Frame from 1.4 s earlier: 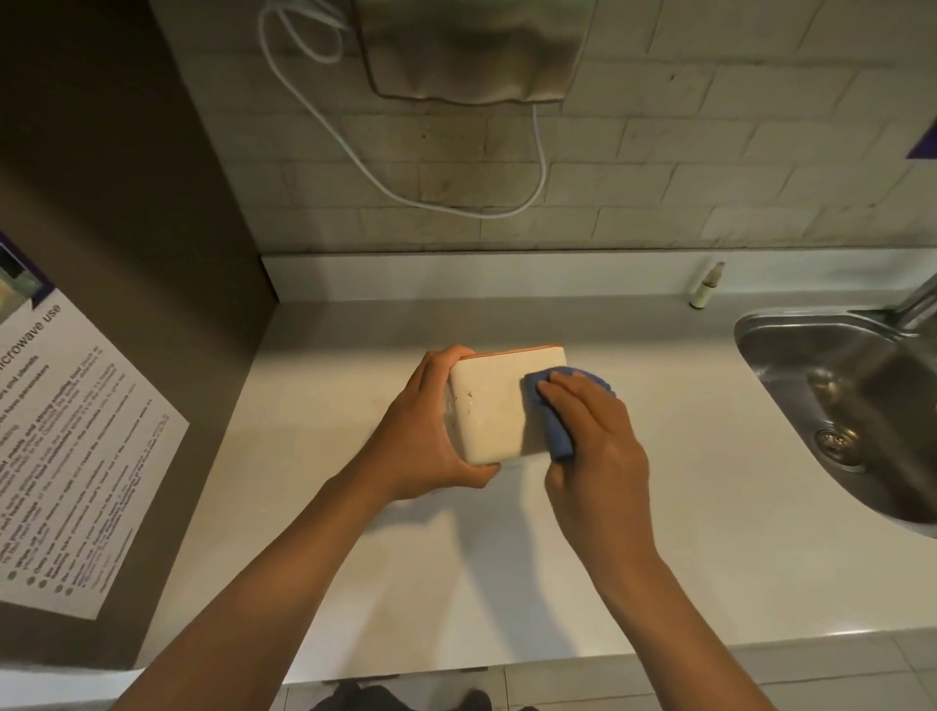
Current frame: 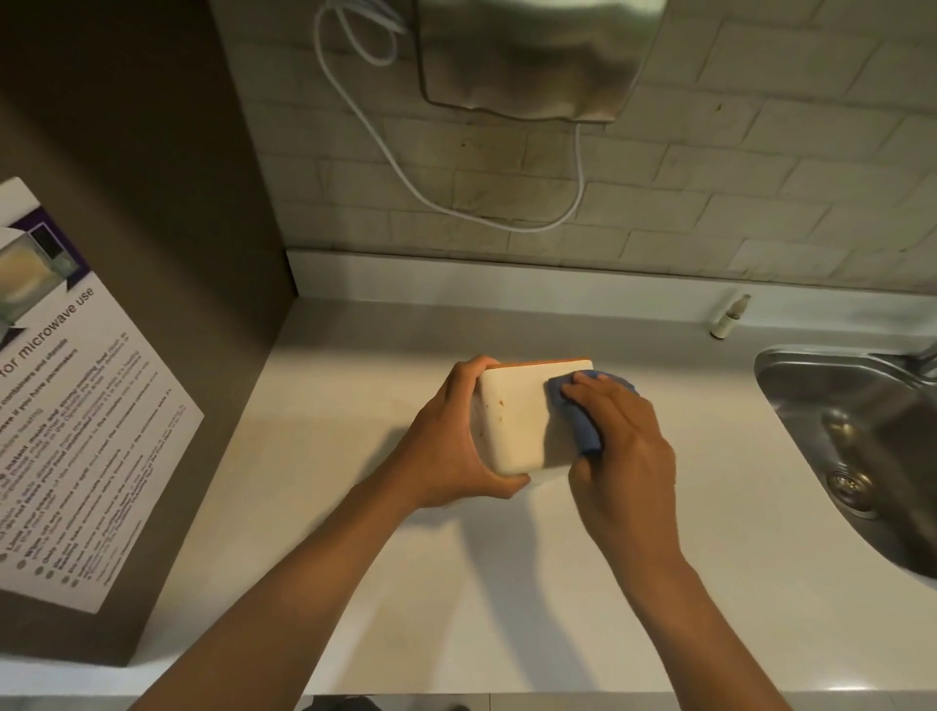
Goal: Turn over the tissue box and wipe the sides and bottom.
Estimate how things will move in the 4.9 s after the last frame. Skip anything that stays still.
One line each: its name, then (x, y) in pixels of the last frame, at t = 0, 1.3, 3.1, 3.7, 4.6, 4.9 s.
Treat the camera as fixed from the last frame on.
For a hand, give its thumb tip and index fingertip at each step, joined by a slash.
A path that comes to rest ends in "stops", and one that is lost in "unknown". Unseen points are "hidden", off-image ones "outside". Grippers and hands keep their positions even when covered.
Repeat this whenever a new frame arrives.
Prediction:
white tissue box with brown lid: (537, 416) (542, 414) (556, 413) stops
blue cloth: (587, 406) (561, 410) (544, 414) (553, 459) (628, 445) (582, 467)
left hand: (529, 482)/(499, 364) (537, 485)/(505, 366) (546, 465)/(521, 367) (555, 455)/(519, 365) (544, 481)/(511, 365) (542, 479)/(513, 368)
right hand: (582, 437)/(571, 389) (546, 443)/(538, 399) (522, 452)/(508, 413) (515, 494)/(517, 449) (624, 450)/(609, 425) (561, 489)/(555, 450)

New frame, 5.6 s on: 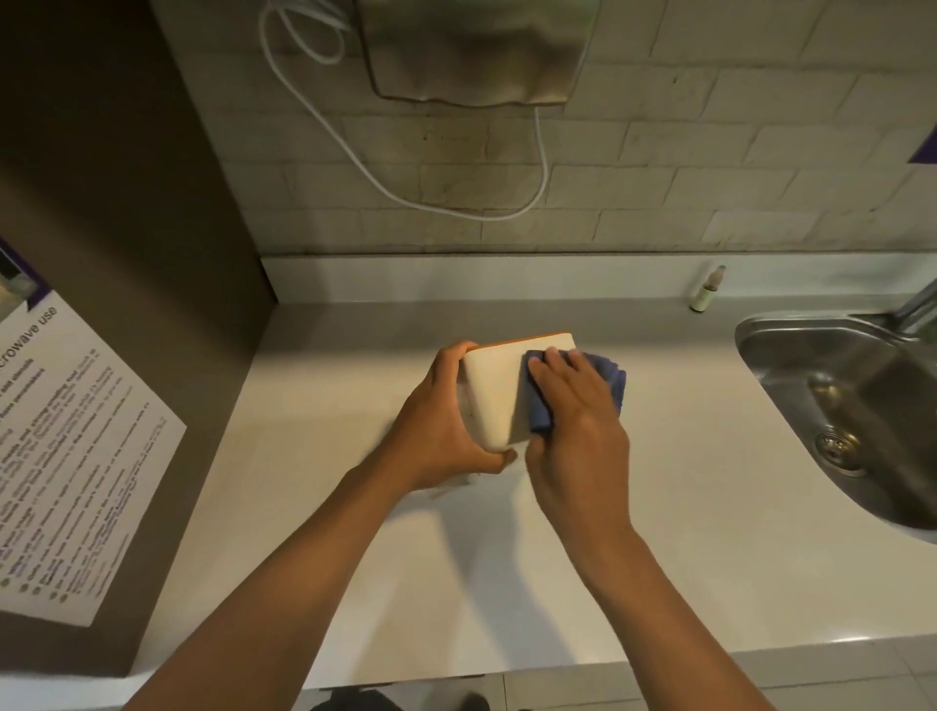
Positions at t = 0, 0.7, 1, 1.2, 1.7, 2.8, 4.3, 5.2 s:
white tissue box with brown lid: (523, 390) (527, 399) (517, 392) (528, 398) (528, 399) (534, 392) (532, 403) (484, 439)
blue cloth: (574, 387) (566, 394) (533, 392) (570, 380) (573, 363) (504, 383) (587, 413) (579, 446)
left hand: (519, 460)/(481, 348) (525, 465)/(485, 355) (512, 462)/(474, 351) (526, 464)/(486, 355) (530, 466)/(487, 354) (502, 427)/(481, 371) (526, 473)/(485, 356) (482, 522)/(433, 398)
right hand: (548, 422)/(538, 366) (543, 435)/(543, 366) (503, 439)/(500, 373) (546, 415)/(542, 359) (559, 393)/(558, 342) (481, 421)/(477, 385) (565, 436)/(557, 393) (598, 416)/(564, 409)

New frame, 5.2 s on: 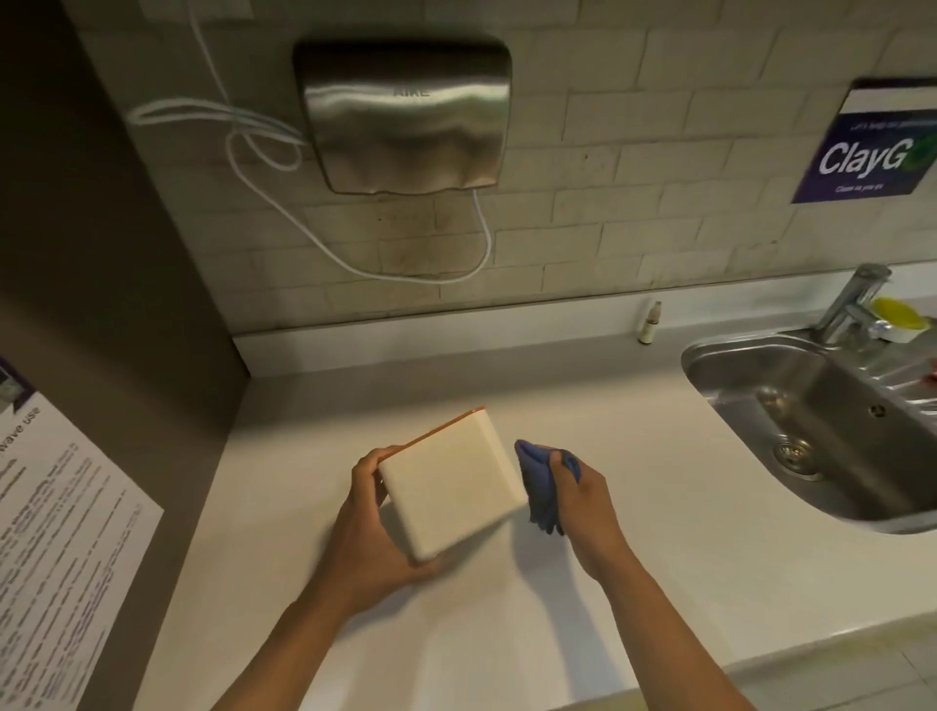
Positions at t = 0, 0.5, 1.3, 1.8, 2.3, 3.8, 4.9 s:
white tissue box with brown lid: (452, 484) (424, 503) (467, 449) (454, 503) (453, 501) (469, 492) (460, 495)
blue cloth: (543, 481) (501, 462) (541, 450) (562, 454) (543, 481) (584, 490) (539, 521)
left hand: (458, 565)/(402, 451) (428, 590)/(364, 472) (487, 519)/(451, 401) (524, 544)/(522, 443) (518, 545)/(524, 448) (424, 555)/(406, 455) (419, 564)/(406, 464)
right hand: (556, 450)/(526, 447) (505, 463)/(483, 442) (564, 438)/(538, 408) (573, 446)/(560, 422) (508, 549)/(534, 432) (590, 482)/(577, 485) (536, 554)/(540, 492)

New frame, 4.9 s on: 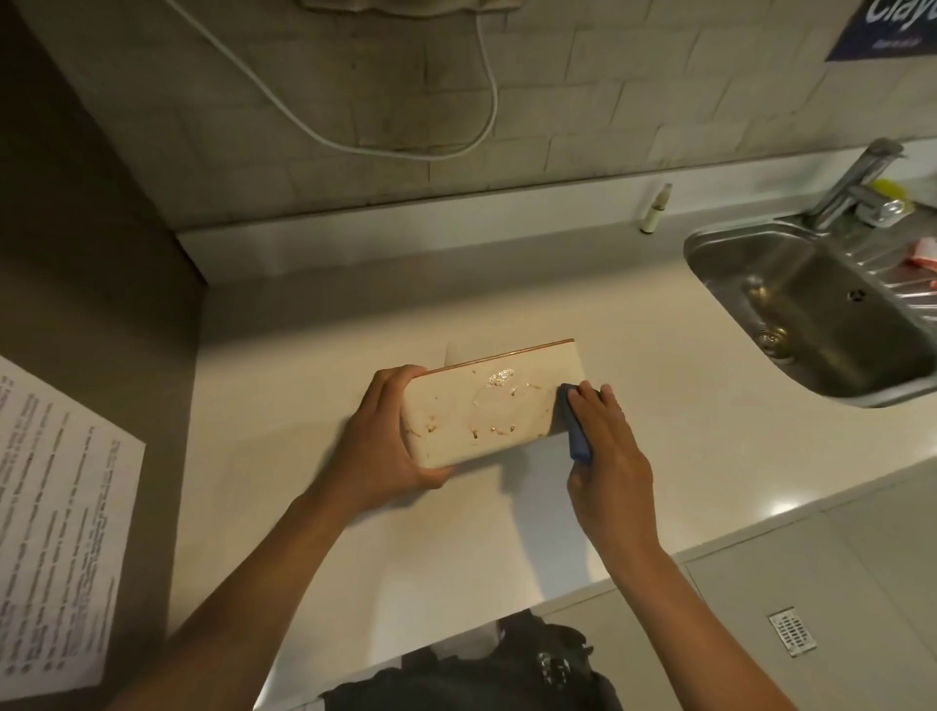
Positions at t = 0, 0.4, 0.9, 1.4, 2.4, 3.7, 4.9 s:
blue cloth: (577, 424) (576, 416) (568, 412) (541, 417) (536, 440) (513, 446) (457, 448)
right hand: (572, 455)/(580, 395) (566, 453)/(566, 397) (544, 447)/(550, 390) (521, 453)/(517, 393) (520, 488)/(509, 426) (496, 488)/(482, 431) (444, 486)/(419, 442)

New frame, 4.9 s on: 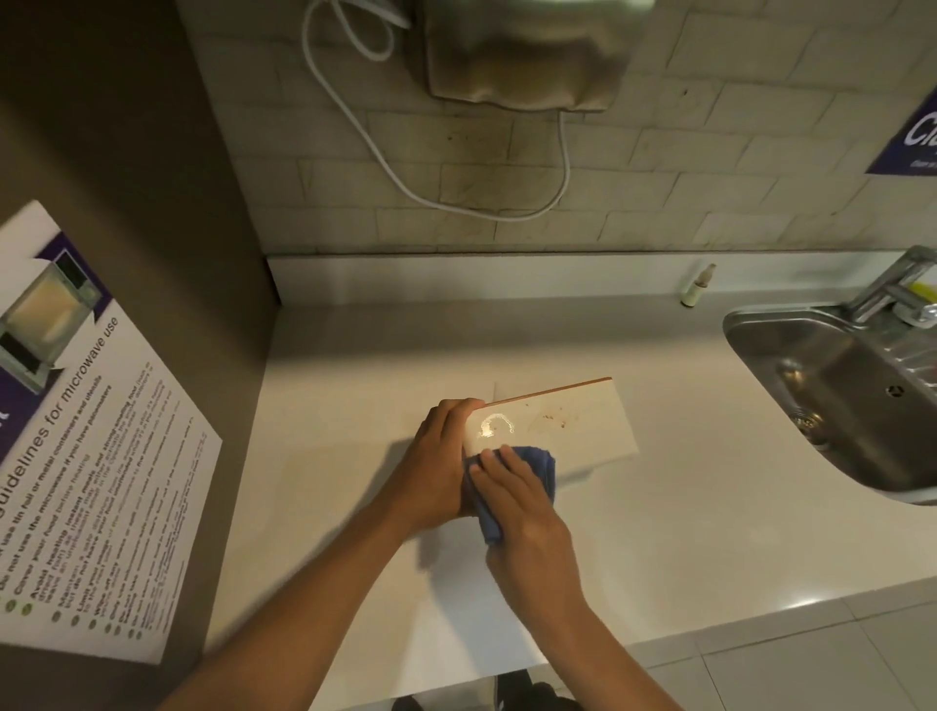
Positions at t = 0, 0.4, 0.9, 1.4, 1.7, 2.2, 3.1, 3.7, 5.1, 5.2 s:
blue cloth: (511, 484) (507, 473) (519, 471) (517, 468) (510, 440) (513, 456) (530, 458) (528, 463) (596, 445) (614, 418)
left hand: (501, 493)/(478, 403) (502, 497)/(479, 407) (510, 509)/(483, 408) (506, 512)/(480, 413) (507, 504)/(478, 411) (506, 510)/(479, 410) (504, 508)/(477, 407) (495, 458)/(489, 393) (515, 501)/(490, 405) (515, 503)/(491, 407)
right hand: (493, 519)/(476, 473) (488, 506)/(469, 460) (509, 509)/(489, 459) (515, 511)/(494, 467) (478, 472)/(479, 437) (496, 505)/(480, 455) (512, 510)/(500, 452) (508, 516)/(498, 456) (605, 468)/(591, 429) (620, 436)/(611, 396)

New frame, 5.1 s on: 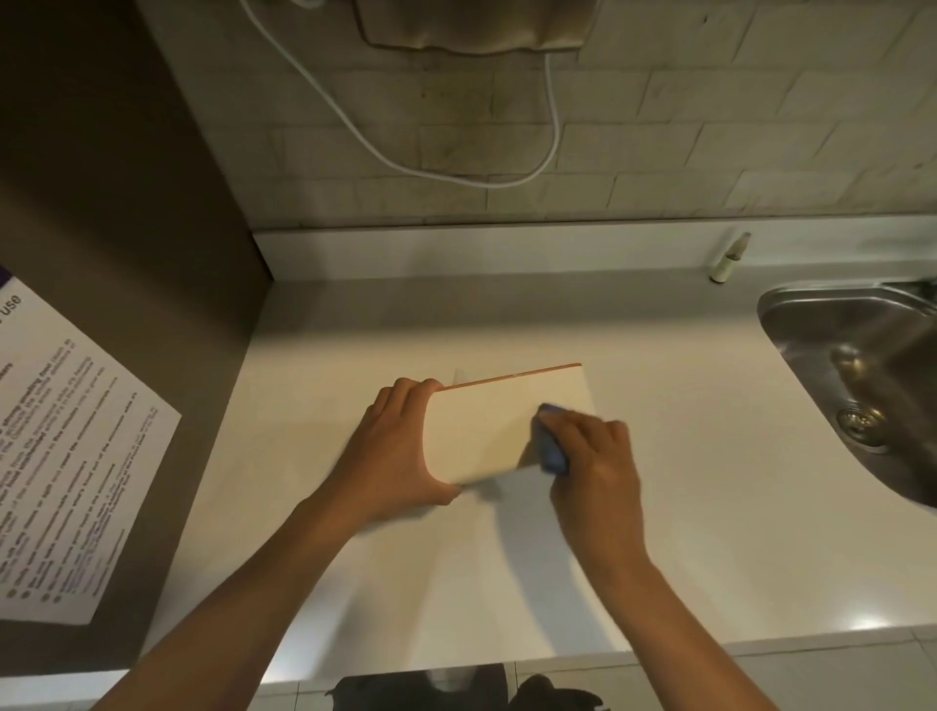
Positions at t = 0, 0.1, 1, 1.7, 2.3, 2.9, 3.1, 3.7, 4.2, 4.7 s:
blue cloth: (553, 438) (577, 409) (596, 396) (489, 432) (570, 417) (561, 393) (520, 409) (519, 418) (522, 420) (528, 420)
left hand: (459, 493)/(441, 390) (458, 495)/(442, 391) (460, 497)/(442, 391) (469, 490)/(444, 393) (463, 494)/(444, 394) (470, 490)/(443, 388) (478, 485)/(447, 397) (453, 507)/(405, 391) (460, 497)/(408, 396) (460, 496)/(414, 401)
right hand: (563, 465)/(546, 421) (584, 430)/(574, 385) (609, 428)/(589, 376) (479, 464)/(455, 434) (580, 439)/(558, 400) (544, 421)/(522, 388) (489, 435)/(478, 395) (484, 445)/(483, 402) (488, 453)/(486, 405) (507, 456)/(499, 409)

